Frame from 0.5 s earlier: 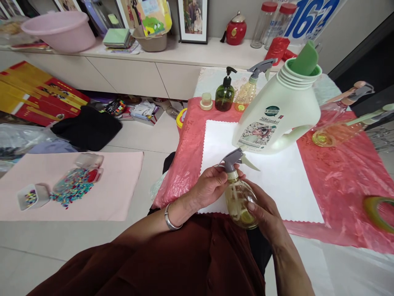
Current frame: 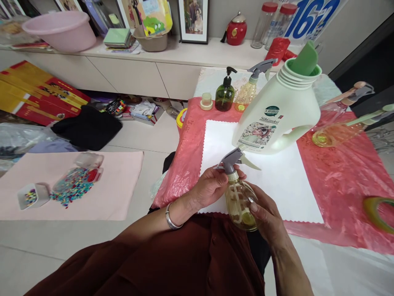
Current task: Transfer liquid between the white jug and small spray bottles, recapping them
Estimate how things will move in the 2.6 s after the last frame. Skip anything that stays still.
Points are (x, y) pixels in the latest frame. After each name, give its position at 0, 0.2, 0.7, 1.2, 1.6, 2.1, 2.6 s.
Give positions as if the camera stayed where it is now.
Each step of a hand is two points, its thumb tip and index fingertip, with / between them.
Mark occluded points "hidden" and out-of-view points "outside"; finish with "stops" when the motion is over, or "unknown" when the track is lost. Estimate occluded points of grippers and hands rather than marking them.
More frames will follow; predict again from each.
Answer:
left hand: (232, 178)/(238, 169) (232, 177)/(240, 169) (232, 176)/(236, 170) (225, 169)/(238, 167) (231, 175)/(237, 170) stops

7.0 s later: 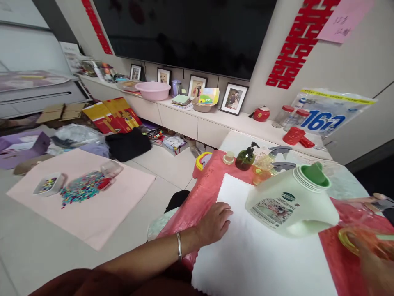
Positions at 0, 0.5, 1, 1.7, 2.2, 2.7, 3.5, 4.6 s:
ribbed yellowish spray bottle: hidden (327, 293) outside outside (263, 294) outside (381, 203) (359, 190)
grey and pale green spray head with tube: hidden outside (281, 278) (281, 260) (267, 248) (222, 185) (225, 203) (225, 203)
left hand: (227, 222)/(234, 216) (227, 221)/(237, 219) outside (284, 291)/(284, 278) (287, 293)/(280, 260) (228, 195)/(228, 190) (230, 213)/(231, 207) (230, 213)/(231, 208)

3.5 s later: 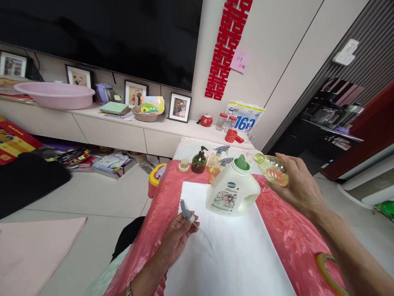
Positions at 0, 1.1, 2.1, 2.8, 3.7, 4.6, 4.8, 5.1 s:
ribbed yellowish spray bottle: (273, 170) (264, 165) (264, 165) (263, 163) stops
right hand: (270, 177)/(275, 155) (268, 171)/(266, 152) (272, 168)/(264, 151) (273, 168)/(263, 150) (273, 166)/(262, 150) (274, 165)/(261, 149) stops

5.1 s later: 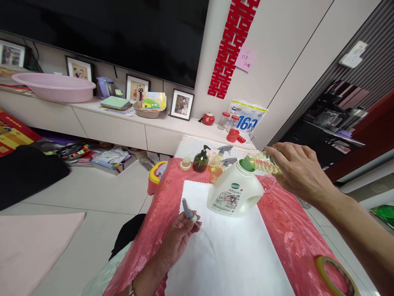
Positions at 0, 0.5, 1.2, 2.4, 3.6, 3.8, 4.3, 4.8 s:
ribbed yellowish spray bottle: (268, 163) (268, 161) (269, 159) (274, 154) (235, 274) (232, 275) (227, 279) (227, 279)
grey and pale green spray head with tube: (188, 210) (189, 210) (188, 210) (189, 210) (177, 214) (184, 219) (202, 232) (202, 235)
left hand: (194, 220)/(195, 213) (194, 220)/(195, 213) (194, 220)/(195, 213) (194, 220)/(195, 213) (185, 218)/(184, 215) (193, 226)/(192, 219) (210, 252)/(210, 234) (211, 255)/(212, 237)
right hand: (280, 165)/(266, 150) (282, 163)/(266, 149) (285, 160)/(265, 147) (286, 156)/(268, 146) (230, 287)/(240, 249) (225, 293)/(238, 249) outside/(233, 253) outside/(235, 254)

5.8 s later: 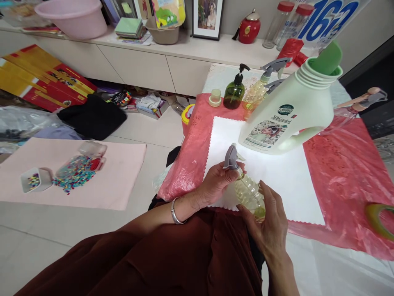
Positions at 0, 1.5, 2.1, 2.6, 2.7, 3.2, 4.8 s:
ribbed yellowish spray bottle: (250, 196) (245, 200) (246, 205) (245, 208) (245, 208) (245, 207) (245, 190)
grey and pale green spray head with tube: (231, 158) (239, 155) (241, 156) (237, 158) (236, 158) (236, 159) (222, 147)
left hand: (242, 172)/(244, 166) (238, 168)/(238, 164) (239, 170)/(242, 168) (236, 170)/(243, 167) (236, 170)/(243, 167) (238, 171)/(243, 165) (226, 156)/(228, 156)
right hand: (241, 204)/(261, 181) (245, 205)/(252, 184) (253, 206)/(247, 186) (253, 206)/(243, 187) (253, 205)/(243, 188) (251, 205)/(243, 188) (254, 207)/(259, 183)

